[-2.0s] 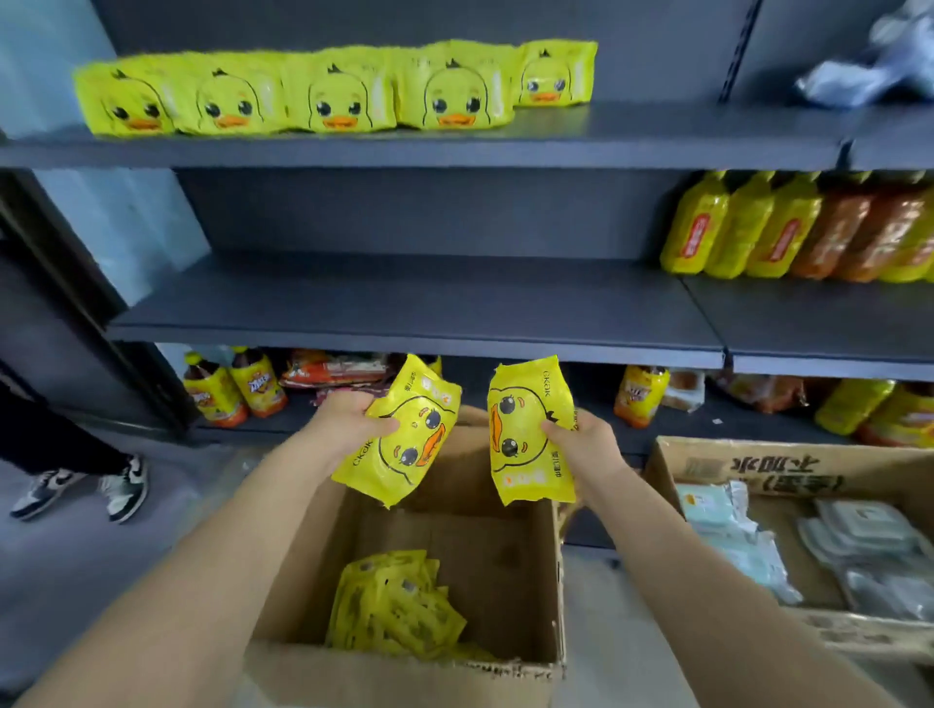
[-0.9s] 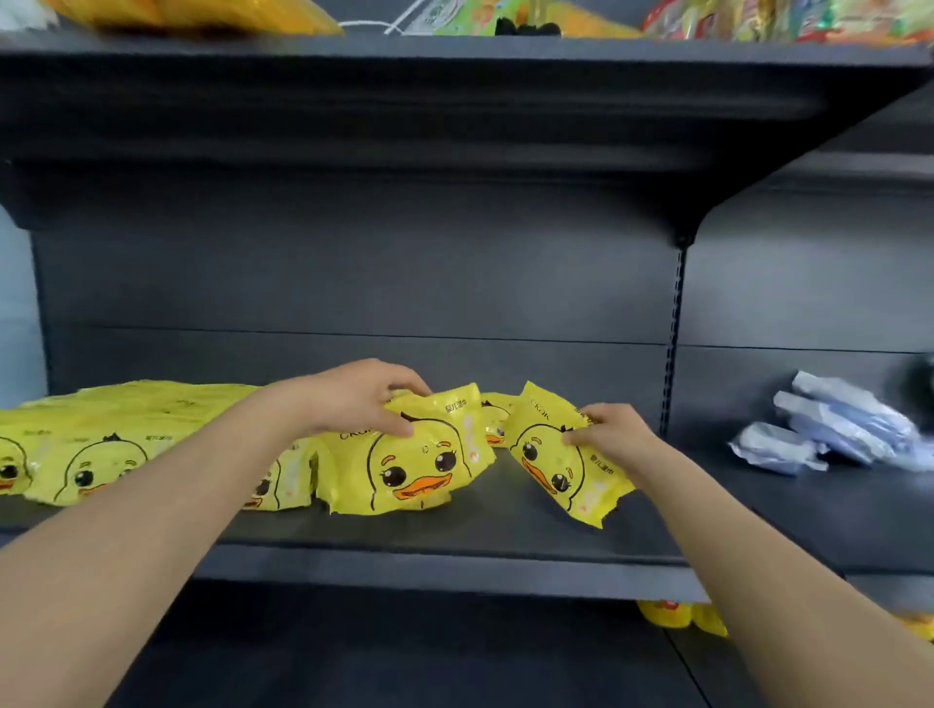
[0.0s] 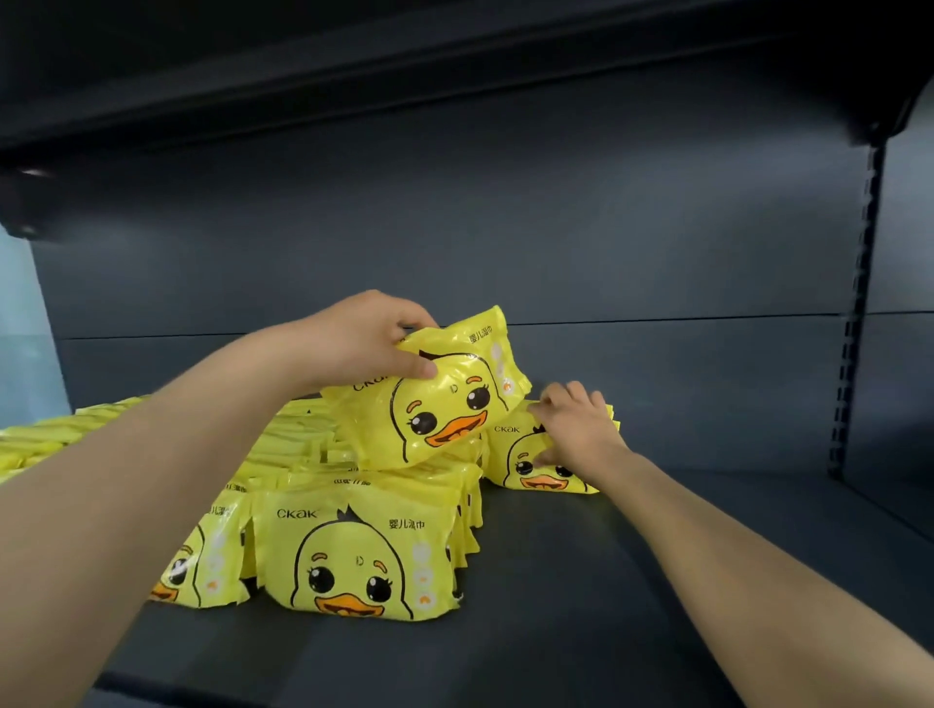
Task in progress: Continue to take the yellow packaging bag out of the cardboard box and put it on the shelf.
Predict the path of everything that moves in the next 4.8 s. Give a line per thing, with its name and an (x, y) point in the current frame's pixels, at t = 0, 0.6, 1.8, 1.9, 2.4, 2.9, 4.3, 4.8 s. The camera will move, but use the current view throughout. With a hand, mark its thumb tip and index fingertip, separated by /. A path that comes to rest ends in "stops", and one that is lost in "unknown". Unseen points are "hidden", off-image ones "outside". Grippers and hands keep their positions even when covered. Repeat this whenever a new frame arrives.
yellow duck wipes pack: (435, 391) (554, 370) (559, 462) (556, 464) (551, 477) stops
left hand: (447, 368)/(454, 348) (553, 352)/(555, 337) (532, 457)/(533, 403) (526, 442)/(522, 400) (343, 541)/(340, 484) unknown
right hand: (526, 459)/(529, 406) (579, 514)/(608, 489) (622, 537)/(636, 515) (622, 539)/(636, 516) (523, 627)/(572, 552) unknown

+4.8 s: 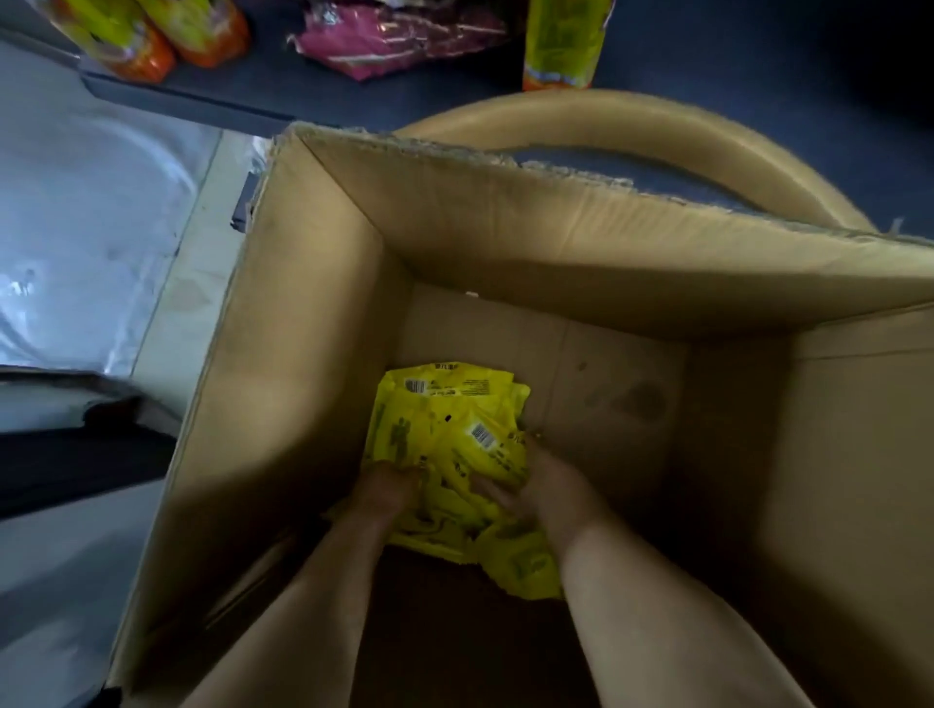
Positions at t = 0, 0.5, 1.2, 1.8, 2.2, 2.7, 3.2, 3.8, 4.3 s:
yellow duck wipes pack: hidden (403, 428) (400, 408) (443, 439) (434, 441) (394, 576) hidden hidden hidden
yellow duck wipes pack: (489, 450) (520, 461) (559, 445) (572, 450) (583, 457) outside hidden hidden hidden
left hand: (417, 476)/(404, 487) (407, 430)/(388, 453) (415, 412)/(403, 406) (458, 400)/(456, 403) (450, 420)/(444, 407) (443, 502)/(428, 416) unknown
right hand: (511, 409)/(535, 433) (509, 462)/(518, 463) (566, 448)/(578, 425) (578, 431)/(593, 423) (593, 445)/(608, 432) outside unknown

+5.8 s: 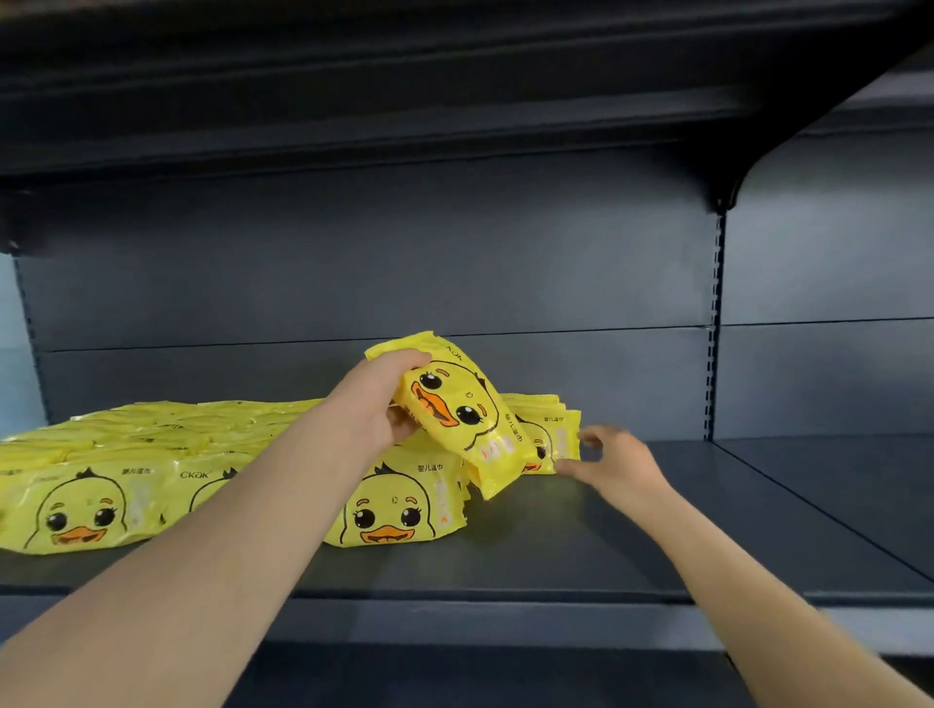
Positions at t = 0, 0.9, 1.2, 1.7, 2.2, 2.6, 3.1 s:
yellow duck wipes pack: (455, 410) (545, 409) (546, 418) (531, 448) stops
left hand: (436, 360)/(423, 366) (527, 394)/(507, 368) (536, 407)/(521, 374) (505, 444)/(489, 416) (490, 424)/(482, 404) (358, 461)/(349, 438) outside
right hand: (552, 461)/(572, 434) (582, 532)/(588, 515) (583, 531)/(586, 512) (580, 533)/(589, 520) (576, 541)/(597, 536) (545, 544)/(570, 516) outside/(502, 698)

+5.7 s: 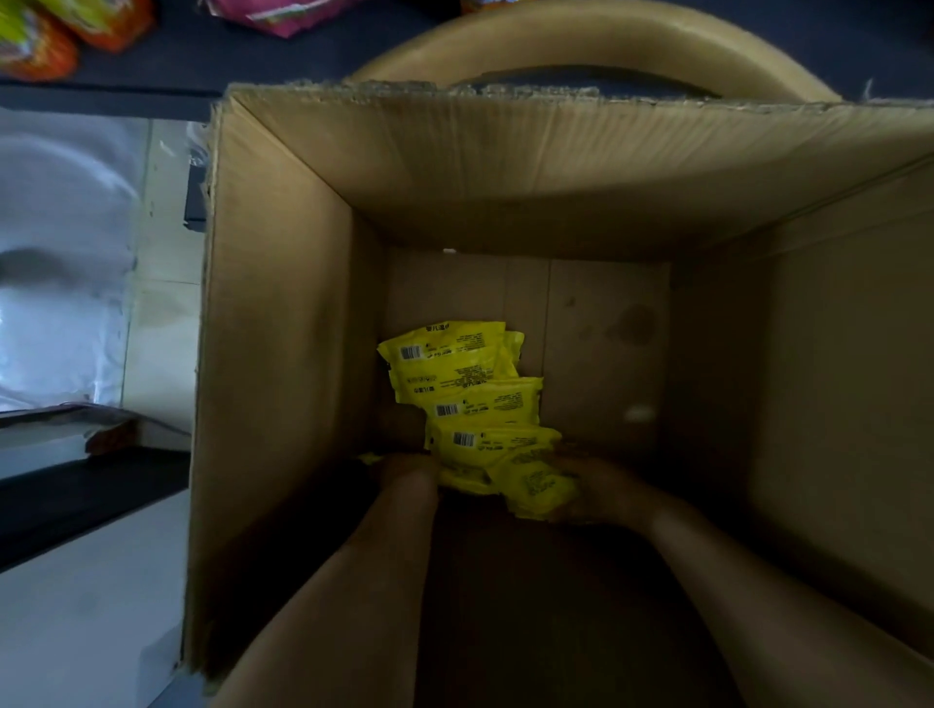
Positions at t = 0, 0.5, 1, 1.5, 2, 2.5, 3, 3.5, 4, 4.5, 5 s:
yellow duck wipes pack: hidden (454, 433) (454, 391) (491, 489) hidden hidden hidden hidden hidden hidden hidden
yellow duck wipes pack: (533, 483) (574, 425) (579, 386) (897, 364) hidden hidden hidden hidden hidden hidden hidden
right hand: (543, 520)/(540, 448) (591, 395)/(581, 393) (593, 365)/(586, 368) outside unknown

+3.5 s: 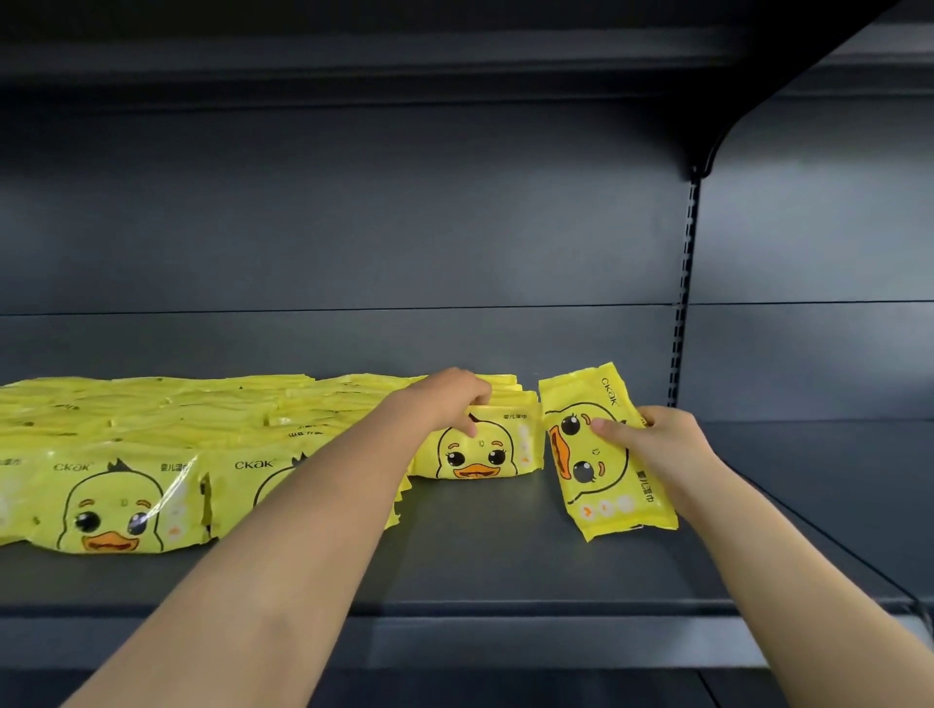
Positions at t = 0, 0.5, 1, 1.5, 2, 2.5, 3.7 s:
yellow duck wipes pack: (604, 453) (563, 433) (471, 451) (472, 457) (448, 488) stops
left hand: (474, 431)/(475, 410) (414, 393)/(420, 377) (324, 393)/(326, 395) (199, 435)/(215, 439) outside unknown
right hand: (586, 420)/(599, 428) (535, 419)/(554, 409) (456, 470)/(451, 398) (436, 441)/(460, 380) outside/(317, 637) outside unknown

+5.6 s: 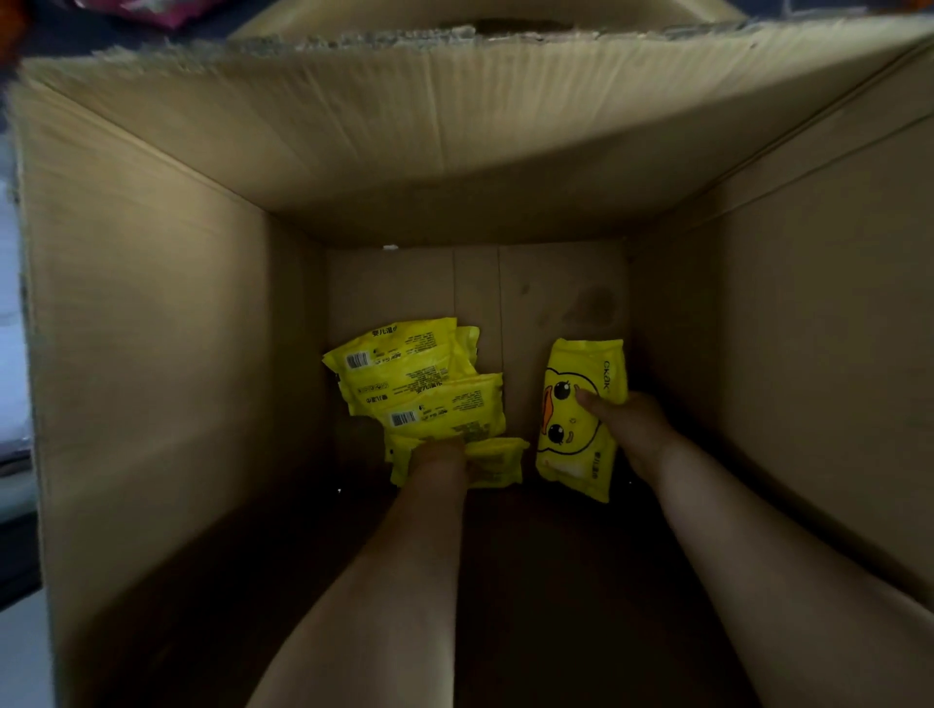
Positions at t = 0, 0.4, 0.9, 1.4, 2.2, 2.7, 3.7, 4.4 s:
yellow duck wipes pack: (464, 460) (457, 438) (392, 453) hidden hidden hidden hidden hidden
yellow duck wipes pack: (581, 416) (585, 372) (646, 376) hidden hidden hidden hidden hidden
left hand: (443, 437)/(442, 445) (450, 451)/(445, 432) (380, 399)/(385, 402) unknown
right hand: (575, 395)/(578, 395) (585, 346)/(592, 348) (647, 340)/(660, 348) unknown

